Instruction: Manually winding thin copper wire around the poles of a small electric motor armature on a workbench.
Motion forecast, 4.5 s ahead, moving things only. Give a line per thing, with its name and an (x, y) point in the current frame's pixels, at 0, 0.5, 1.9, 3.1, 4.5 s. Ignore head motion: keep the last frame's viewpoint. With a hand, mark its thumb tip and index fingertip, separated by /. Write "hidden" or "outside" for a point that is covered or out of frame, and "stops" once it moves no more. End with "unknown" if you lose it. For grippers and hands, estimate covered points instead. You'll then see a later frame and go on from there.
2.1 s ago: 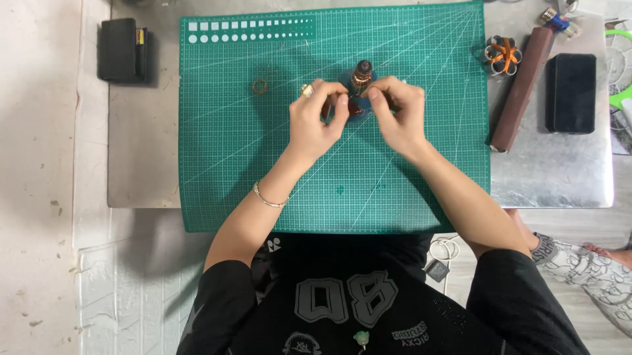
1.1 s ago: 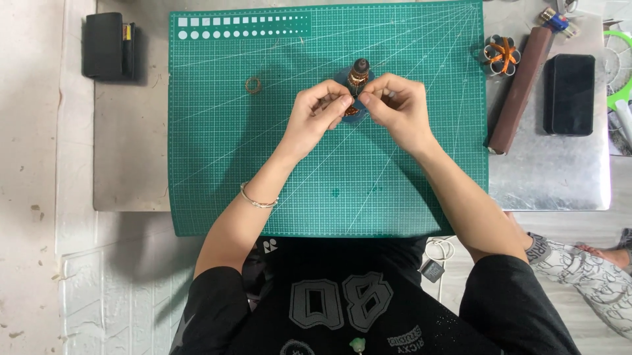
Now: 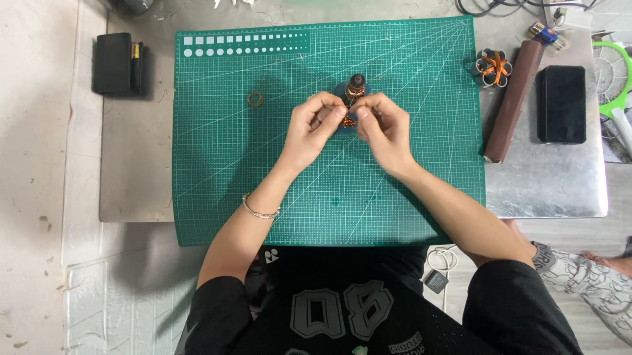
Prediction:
left hand: (343, 110)/(348, 114) (346, 113)/(361, 107) (347, 113)/(358, 109) (346, 113)/(343, 119) (341, 113)/(343, 113)

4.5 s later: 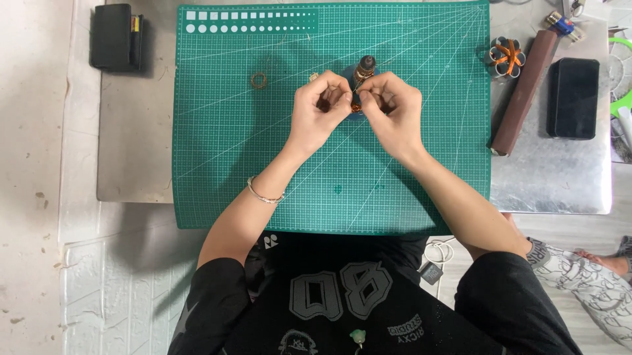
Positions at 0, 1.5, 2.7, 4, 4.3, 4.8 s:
right hand: (364, 92)/(359, 91) (364, 105)/(361, 105) (367, 93)/(364, 98) (369, 92)/(367, 97) (368, 93)/(365, 99) (364, 95)/(369, 107)

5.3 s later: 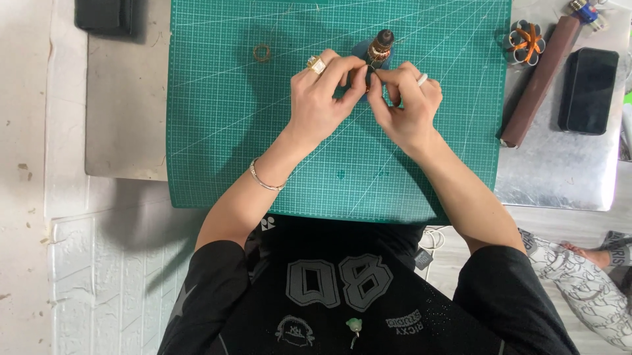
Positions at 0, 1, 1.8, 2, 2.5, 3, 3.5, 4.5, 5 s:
left hand: (363, 66)/(362, 66) (368, 69)/(368, 81) (358, 62)/(372, 75) (371, 83)/(387, 71) (370, 81)/(381, 78) (367, 80)/(378, 81) (369, 84)/(376, 86) (369, 77)/(378, 84) (366, 75)/(370, 81)
right hand: (373, 74)/(375, 83) (377, 70)/(376, 81) (396, 58)/(392, 61) (377, 73)/(372, 63) (373, 71)/(363, 73) (364, 70)/(369, 74) (368, 69)/(373, 71) (377, 76)/(373, 73) (376, 77)/(373, 75)

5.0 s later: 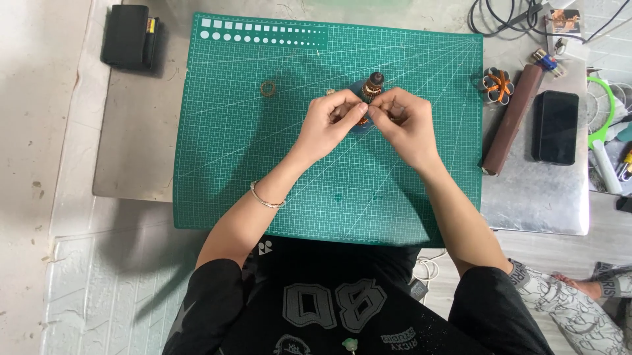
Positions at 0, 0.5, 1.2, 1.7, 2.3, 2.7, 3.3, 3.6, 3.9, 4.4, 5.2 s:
thin copper wire: (368, 104) (369, 104) (367, 107) (370, 103) (360, 112) (356, 109) (356, 110) (364, 108) stops
right hand: (372, 109)/(369, 108) (370, 109)/(369, 109) (371, 110)/(371, 115) (388, 103)/(385, 106) (363, 116)/(358, 110) (361, 107)/(362, 106) (364, 110)/(362, 111) (368, 109)/(368, 108) (374, 108)/(376, 111) (372, 110)/(372, 113) (374, 111)/(372, 108)

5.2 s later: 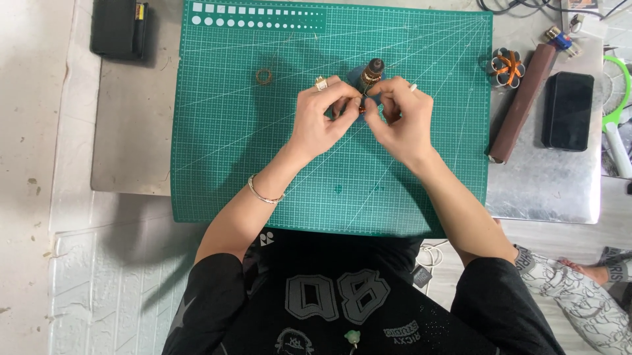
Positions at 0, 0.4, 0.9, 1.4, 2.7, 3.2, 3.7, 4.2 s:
thin copper wire: (364, 95) (364, 95) (370, 90) (372, 88) (374, 83) (366, 95) (362, 93) (368, 92)
left hand: (357, 97)/(362, 106) (354, 95)/(359, 104) (361, 101)/(365, 91) (368, 99)/(370, 92) (363, 93)/(371, 85) (360, 97)/(363, 95) (356, 93)/(362, 97) (355, 92)/(356, 93)
right hand: (373, 99)/(371, 95) (371, 104)/(368, 107) (382, 90)/(380, 89) (379, 88)/(372, 84) (384, 89)/(376, 84) (371, 97)/(368, 93) (365, 96)/(363, 95) (378, 91)/(376, 96)

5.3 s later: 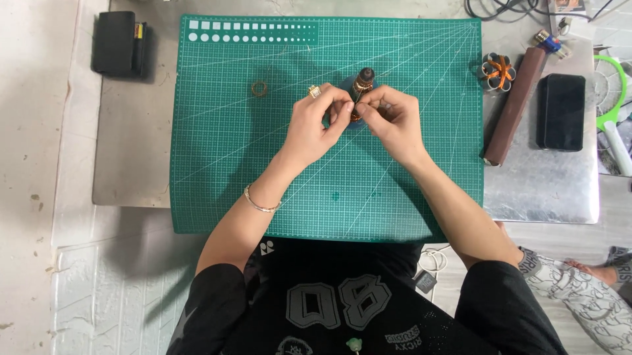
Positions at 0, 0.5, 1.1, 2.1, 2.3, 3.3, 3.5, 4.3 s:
left hand: (350, 103)/(352, 106) (350, 104)/(350, 110) (338, 97)/(347, 100) (352, 113)/(362, 107) (353, 112)/(362, 109) (355, 107)/(361, 102) stops
right hand: (358, 105)/(356, 106) (355, 106)/(352, 108) (373, 104)/(369, 107) (351, 111)/(350, 108) (352, 109)/(353, 109) (357, 108)/(360, 110) (358, 107)/(359, 109) (359, 111)/(354, 107)

